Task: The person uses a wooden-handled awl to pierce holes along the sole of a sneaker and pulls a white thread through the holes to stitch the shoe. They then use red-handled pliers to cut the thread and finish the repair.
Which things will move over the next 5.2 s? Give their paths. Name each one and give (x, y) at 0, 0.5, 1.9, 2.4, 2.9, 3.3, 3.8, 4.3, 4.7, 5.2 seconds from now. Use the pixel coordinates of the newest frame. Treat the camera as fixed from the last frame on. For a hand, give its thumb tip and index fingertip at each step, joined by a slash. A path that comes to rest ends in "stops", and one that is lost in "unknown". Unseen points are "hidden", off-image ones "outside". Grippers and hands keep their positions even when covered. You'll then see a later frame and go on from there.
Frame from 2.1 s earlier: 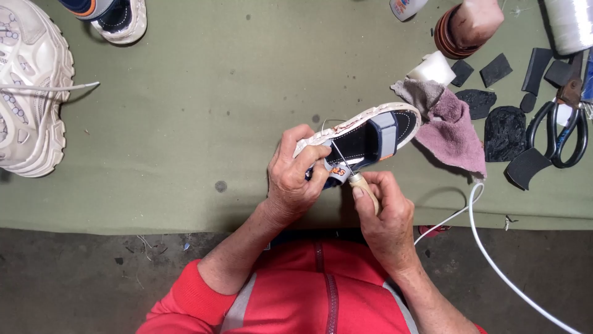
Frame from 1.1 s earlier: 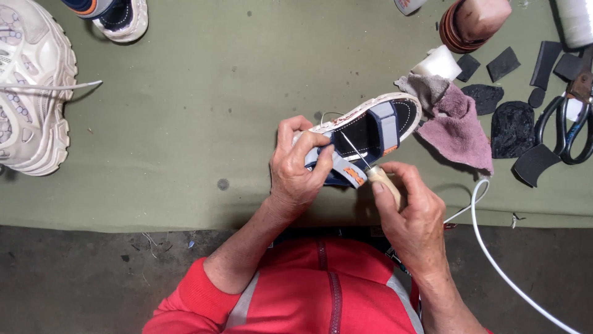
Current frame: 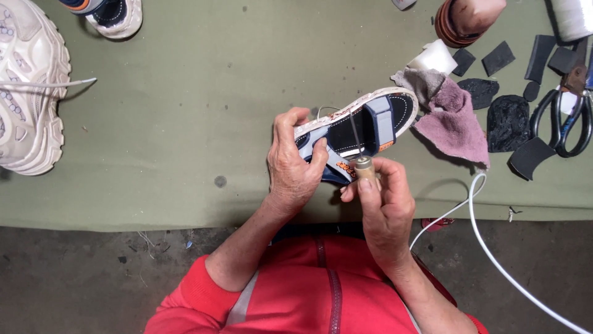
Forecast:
navy and gray child's sandal with white sole: (354, 132) (355, 134) (361, 140) (361, 139) (362, 141) (364, 146) (358, 139) (356, 137) (355, 137) (355, 143)
wooden-handled awl: (365, 171) (371, 185) (357, 186) (355, 184) (355, 185) (356, 185) (379, 193) (369, 186) (378, 183) (389, 201)
white thread: (322, 108) (324, 108) (328, 118) (327, 118) (327, 120) (328, 123) (320, 118) (320, 113) (320, 115) (319, 121)
left hand: (321, 141)/(305, 113) (326, 140)/(306, 109) (328, 145)/(319, 139) (322, 147)/(319, 143) (325, 149)/(322, 148) (329, 151)/(322, 148) (319, 148)/(312, 137) (318, 145)/(309, 128) stops
right hand: (367, 178)/(366, 165) (369, 188)/(374, 172) (362, 191)/(356, 187) (355, 189)/(358, 183) (357, 187)/(356, 182) (361, 189)/(357, 181) (377, 199)/(381, 187) (372, 194)/(373, 177) (380, 191)/(380, 176) (386, 209)/(390, 192)

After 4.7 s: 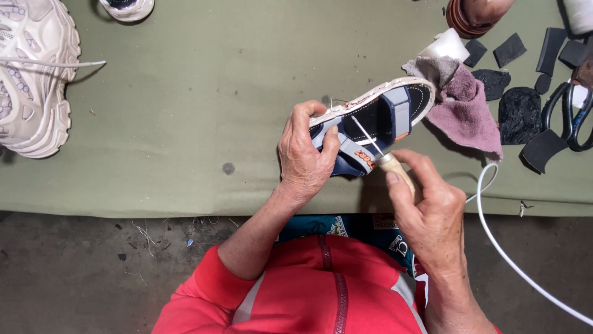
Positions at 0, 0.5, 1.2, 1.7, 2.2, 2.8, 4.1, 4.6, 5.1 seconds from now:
navy and gray child's sandal with white sole: (368, 122) (367, 129) (371, 134) (396, 135) (370, 117) stops
wooden-handled awl: (392, 168) (405, 184) (403, 168) (432, 202) (383, 152) (399, 177) (380, 164) (384, 168) (380, 169)
white thread: (333, 100) (332, 106) (337, 111) (357, 110) (338, 97) stops
left hand: (331, 131)/(320, 112) (333, 132)/(320, 111) (337, 136)/(327, 111) (354, 135)/(354, 104) (346, 128)/(326, 109) (341, 123)/(322, 105) (342, 126)/(327, 108) (338, 124)/(327, 113) (340, 126)/(331, 113)
right hand: (394, 175)/(394, 161) (401, 192)/(405, 175) (403, 176)/(403, 155) (426, 214)/(438, 184) (381, 165)/(382, 146) (399, 183)/(406, 165) (380, 169)/(378, 154) (383, 173)/(386, 159) (382, 177)/(382, 162)

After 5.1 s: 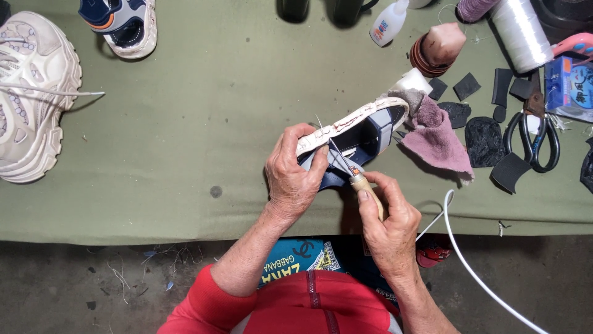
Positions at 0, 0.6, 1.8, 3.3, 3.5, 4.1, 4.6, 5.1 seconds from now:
navy and gray child's sandal with white sole: (350, 139) (353, 140) (349, 136) (359, 154) (362, 171) (374, 194) (376, 222) (376, 218)
wooden-handled awl: (361, 186) (362, 184) (358, 169) (360, 195) (364, 206) (368, 229) (373, 242) (372, 247)
white thread: (319, 121) (322, 122) (315, 117) (317, 135) (321, 149) (321, 172) (318, 195) (320, 193)
left hand: (323, 147)/(313, 135) (329, 148)/(317, 134) (320, 144)/(309, 132) (323, 161)/(311, 146) (324, 174)/(313, 161) (325, 199)/(313, 183) (324, 218)/(313, 208) (326, 219)/(314, 200)
right hand: (364, 193)/(363, 179) (367, 189)/(361, 182) (362, 178)/(366, 167) (356, 199)/(365, 192) (364, 213)/(369, 201) (362, 233)/(375, 216) (371, 252)/(375, 230) (371, 258)/(372, 235)

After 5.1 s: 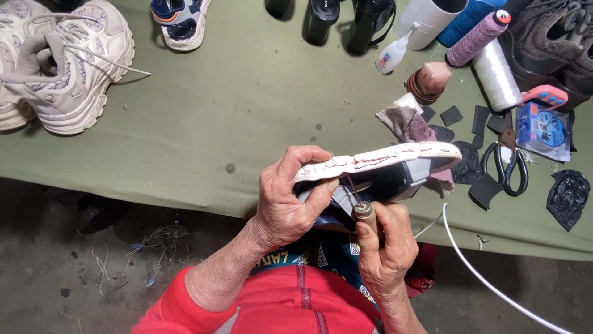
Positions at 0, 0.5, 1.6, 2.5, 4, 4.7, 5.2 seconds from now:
navy and gray child's sandal with white sole: (373, 178) (365, 176) (352, 167) (350, 158) (367, 170) (353, 173) (363, 181)
wooden-handled awl: (366, 216) (377, 219) (354, 212) (346, 209) (350, 214) (373, 208) (365, 212)
white thread: (331, 155) (332, 148) (319, 142) (312, 143) (320, 150) (317, 145) (325, 147)
left hand: (333, 178)/(326, 160) (332, 174)/(326, 156) (321, 168)/(313, 153) (317, 170)/(308, 152) (327, 176)/(317, 159) (320, 168)/(315, 154) (327, 175)/(323, 157)
right hand: (365, 222)/(366, 208) (375, 222)/(378, 215) (359, 225)/(361, 204) (350, 225)/(357, 203) (349, 231)/(359, 220) (381, 231)/(386, 216) (373, 232)/(363, 228)

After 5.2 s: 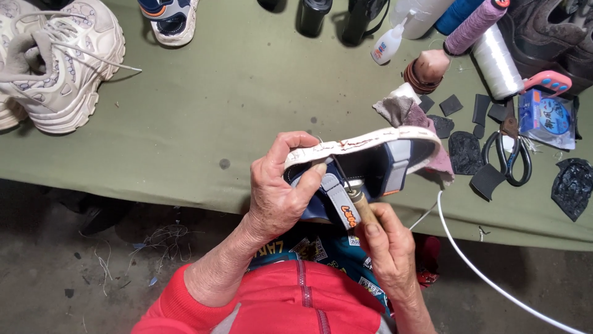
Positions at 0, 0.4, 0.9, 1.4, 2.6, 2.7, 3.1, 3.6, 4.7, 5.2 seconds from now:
navy and gray child's sandal with white sole: (358, 171) (361, 181) (366, 177) (367, 176) (366, 174) (366, 173) (366, 176) (360, 166) (346, 172) (341, 175)
wooden-handled awl: (361, 204) (353, 218) (352, 213) (356, 214) (357, 214) (355, 212) (356, 208) (355, 202) (338, 203) (333, 204)
white thread: (318, 137) (326, 149) (330, 147) (327, 147) (326, 147) (326, 146) (329, 148) (326, 143) (320, 148) (321, 151)
left hand: (321, 166)/(315, 148) (325, 171)/(319, 158) (329, 173)/(323, 155) (327, 171)/(324, 158) (328, 170)/(325, 159) (326, 169)/(324, 156) (330, 170)/(327, 159) (325, 165)/(323, 152) (312, 169)/(306, 152) (312, 167)/(310, 158)
right hand: (370, 223)/(360, 221) (355, 238)/(346, 227) (351, 233)/(353, 218) (358, 234)/(348, 227) (359, 234)/(361, 220) (357, 233)/(357, 222) (360, 225)/(350, 226) (356, 222)/(369, 214) (338, 221)/(345, 214) (339, 223)/(348, 217)

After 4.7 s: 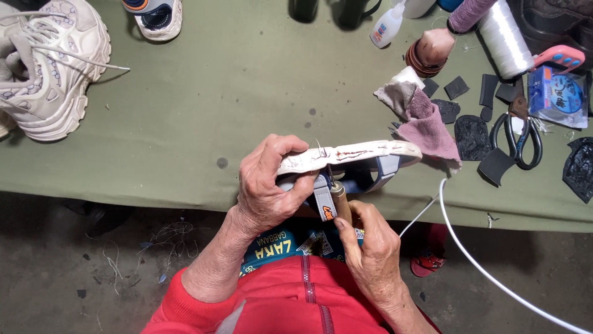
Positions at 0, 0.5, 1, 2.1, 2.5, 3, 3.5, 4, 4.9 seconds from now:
navy and gray child's sandal with white sole: (347, 169) (341, 173) (327, 206) (324, 170) (319, 167) (313, 152) (313, 140) stops
wooden-handled awl: (340, 199) (335, 199) (315, 233) (310, 200) (307, 197) (302, 184) (328, 157) stops
white thread: (319, 145) (319, 147) (309, 162) (330, 118) (308, 99) (280, 76) (283, 53) (301, 57) (302, 57)
left hand: (311, 166)/(304, 150) (312, 164)/(309, 155) (285, 192)/(288, 182) (300, 155)/(304, 133) (294, 152)/(295, 136) (283, 133)/(284, 116) (286, 56)/(286, 71) (281, 56)/(285, 70) (291, 54)/(297, 65)
right hand: (341, 218)/(348, 209) (342, 219)/(351, 212) (341, 152)/(319, 119) (329, 83)/(327, 86) (285, 47)/(289, 51) outside/(259, 7) (276, 24)/(276, 23) (329, 48)/(332, 55) (301, 65)/(294, 50)

